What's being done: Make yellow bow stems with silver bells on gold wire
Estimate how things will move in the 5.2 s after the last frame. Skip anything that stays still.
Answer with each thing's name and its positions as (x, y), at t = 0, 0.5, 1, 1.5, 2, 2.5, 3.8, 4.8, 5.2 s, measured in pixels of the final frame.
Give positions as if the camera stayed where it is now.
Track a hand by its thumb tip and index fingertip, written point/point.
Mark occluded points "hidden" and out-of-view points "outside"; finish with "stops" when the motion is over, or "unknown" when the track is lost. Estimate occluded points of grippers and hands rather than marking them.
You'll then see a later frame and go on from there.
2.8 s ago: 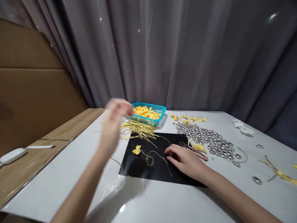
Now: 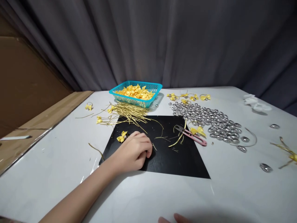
long thin gold wire: (137, 145) (137, 145) (137, 145) (137, 145) (137, 145) (151, 145) (153, 144) (138, 156) (138, 154)
thin metal needle: hidden hidden (181, 178) (175, 165) (168, 172) (171, 165) (172, 159) stops
left hand: (141, 152)/(147, 160) (141, 155)/(146, 160) (174, 172)/(178, 182) (169, 167)/(167, 178) (167, 174)/(160, 184) (153, 148)/(155, 146) (154, 141)/(152, 147) (176, 155)/(169, 165) (178, 156)/(168, 164)

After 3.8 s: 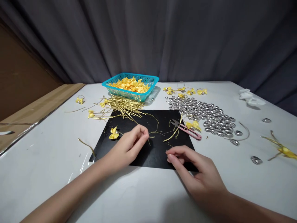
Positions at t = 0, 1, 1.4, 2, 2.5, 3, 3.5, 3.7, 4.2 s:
long thin gold wire: (148, 138) (133, 150) (132, 148) (131, 146) (148, 154) stops
left hand: (148, 135)/(146, 141) (170, 150)/(163, 160) (173, 150)/(162, 159) (163, 153)/(158, 158) (164, 157)/(156, 161) stops
right hand: (171, 155)/(166, 157) (169, 154)/(166, 157) (169, 154)/(167, 158) (166, 160)/(163, 165) (165, 160)/(162, 167) stops

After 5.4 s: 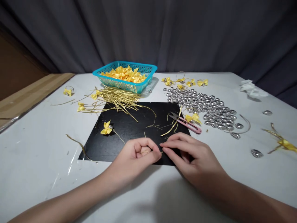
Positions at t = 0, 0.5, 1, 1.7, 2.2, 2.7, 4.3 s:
long thin gold wire: (145, 152) (145, 151) (145, 151) (144, 154) (145, 154) (147, 159) (142, 147)
left hand: (163, 153)/(156, 159) (162, 153)/(155, 158) (164, 152)/(156, 158) (171, 152)/(157, 161) (170, 150)/(158, 159) (172, 153)/(160, 162) (162, 145)/(156, 153)

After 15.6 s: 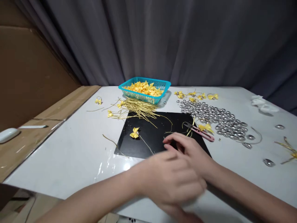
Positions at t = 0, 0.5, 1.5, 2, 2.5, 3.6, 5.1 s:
yellow ribbon bow with silver bell: (135, 133) (136, 132) (137, 129) (136, 130) (135, 128) (176, 98) (157, 130)
long thin gold wire: (149, 149) (127, 148) (141, 145) (137, 146) (133, 147) (148, 111) (134, 124)
left hand: (207, 214)/(193, 181) (135, 138)/(137, 134) (139, 133)/(134, 137) (137, 133)/(132, 135) (135, 130)/(131, 132) (128, 116)/(129, 120) (111, 99)/(108, 104)
right hand: (166, 145)/(164, 147) (137, 135)/(137, 132) (137, 129)/(140, 133) (137, 130)/(139, 133) (137, 130)/(139, 134) (179, 100)/(178, 103) (188, 155)/(180, 151)

